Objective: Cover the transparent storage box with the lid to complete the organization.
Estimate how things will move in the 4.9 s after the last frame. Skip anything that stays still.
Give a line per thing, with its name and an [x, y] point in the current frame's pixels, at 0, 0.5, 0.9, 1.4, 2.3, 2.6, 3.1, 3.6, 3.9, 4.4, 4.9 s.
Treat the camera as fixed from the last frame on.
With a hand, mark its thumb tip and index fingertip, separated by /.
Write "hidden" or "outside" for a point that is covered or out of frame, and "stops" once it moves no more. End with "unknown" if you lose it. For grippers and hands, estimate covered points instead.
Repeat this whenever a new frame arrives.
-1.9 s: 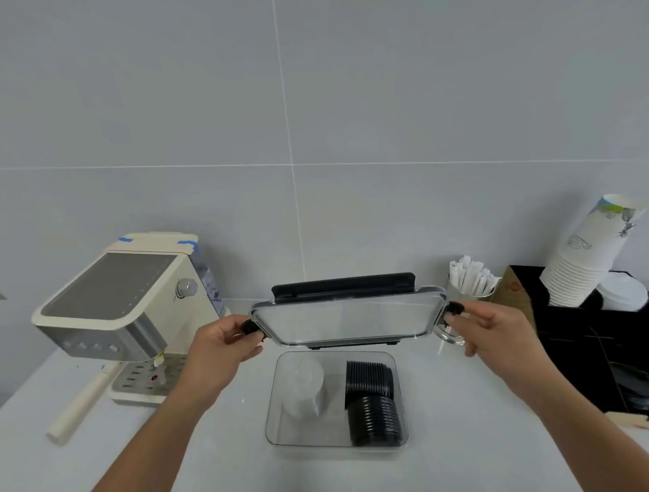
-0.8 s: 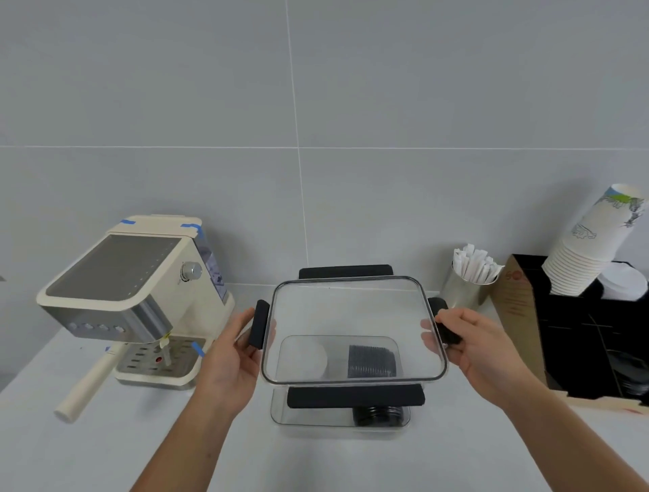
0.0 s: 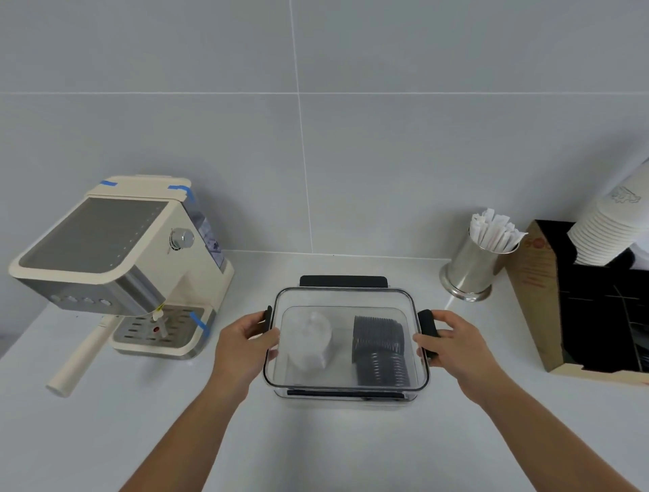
clear lid with black latches: [346, 338] [345, 356] [347, 359] [344, 353] [342, 362] [345, 355] stops
left hand: [277, 330]/[273, 313] [280, 353]/[272, 333] [291, 386]/[273, 345] [277, 365]/[269, 333] [266, 375]/[264, 345] [272, 364]/[273, 338] [268, 365]/[271, 349] [274, 359]/[272, 340] [276, 356]/[276, 343] [279, 346]/[278, 340] [281, 346]/[280, 340]
right hand: [416, 339]/[421, 316] [414, 356]/[414, 336] [415, 355]/[417, 334] [409, 353]/[412, 333] [406, 358]/[410, 337] [409, 355]/[412, 335] [410, 351]/[413, 335] [409, 348]/[412, 333] [408, 348]/[411, 332] [407, 343]/[409, 333] [410, 342]/[408, 333]

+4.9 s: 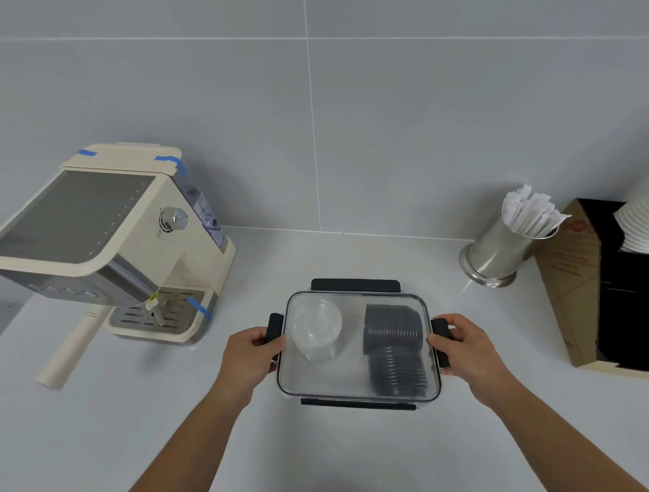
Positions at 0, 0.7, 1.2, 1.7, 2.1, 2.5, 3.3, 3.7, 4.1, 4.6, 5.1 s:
left hand: [287, 338]/[286, 333] [287, 337]/[278, 329] [284, 339]/[276, 322] [283, 340]/[285, 348] [284, 340]/[288, 337] [308, 395]/[294, 394] [317, 396]/[288, 388] [317, 399]/[288, 389] [323, 393]/[331, 413] [330, 387]/[338, 404] [325, 403]/[315, 407]
right hand: [428, 337]/[427, 326] [428, 338]/[429, 325] [431, 336]/[439, 333] [434, 338]/[432, 345] [434, 337]/[430, 344] [432, 336]/[431, 342] [432, 337]/[430, 341] [433, 335]/[431, 339] [432, 337]/[431, 340] [430, 338]/[428, 346] [427, 335]/[432, 320]

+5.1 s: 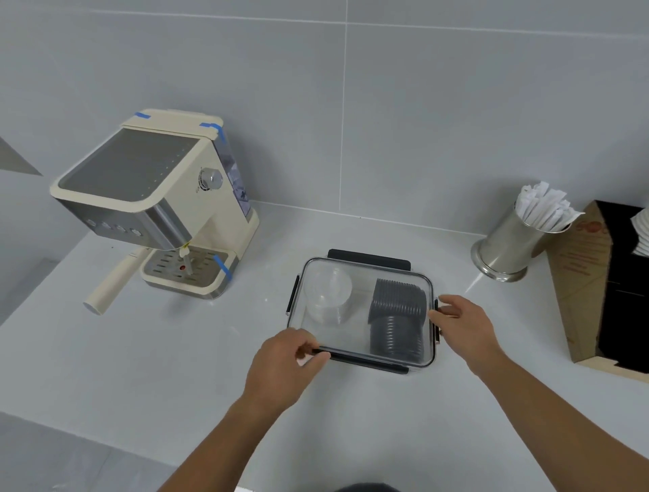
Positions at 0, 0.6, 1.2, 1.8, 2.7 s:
clear lid with black latches: [363, 310] [364, 312] [366, 311] [364, 311] [364, 292]
transparent storage box with cup lids: [362, 315] [362, 315] [362, 315] [362, 317] [363, 298]
left hand: [328, 354]/[318, 356] [331, 358]/[335, 318] [330, 358]/[334, 319] [299, 300]/[304, 289] [302, 280]/[310, 273]
right hand: [430, 311]/[436, 299] [392, 268]/[389, 265] [392, 268]/[389, 271] [424, 317]/[427, 308] [425, 307]/[421, 305]

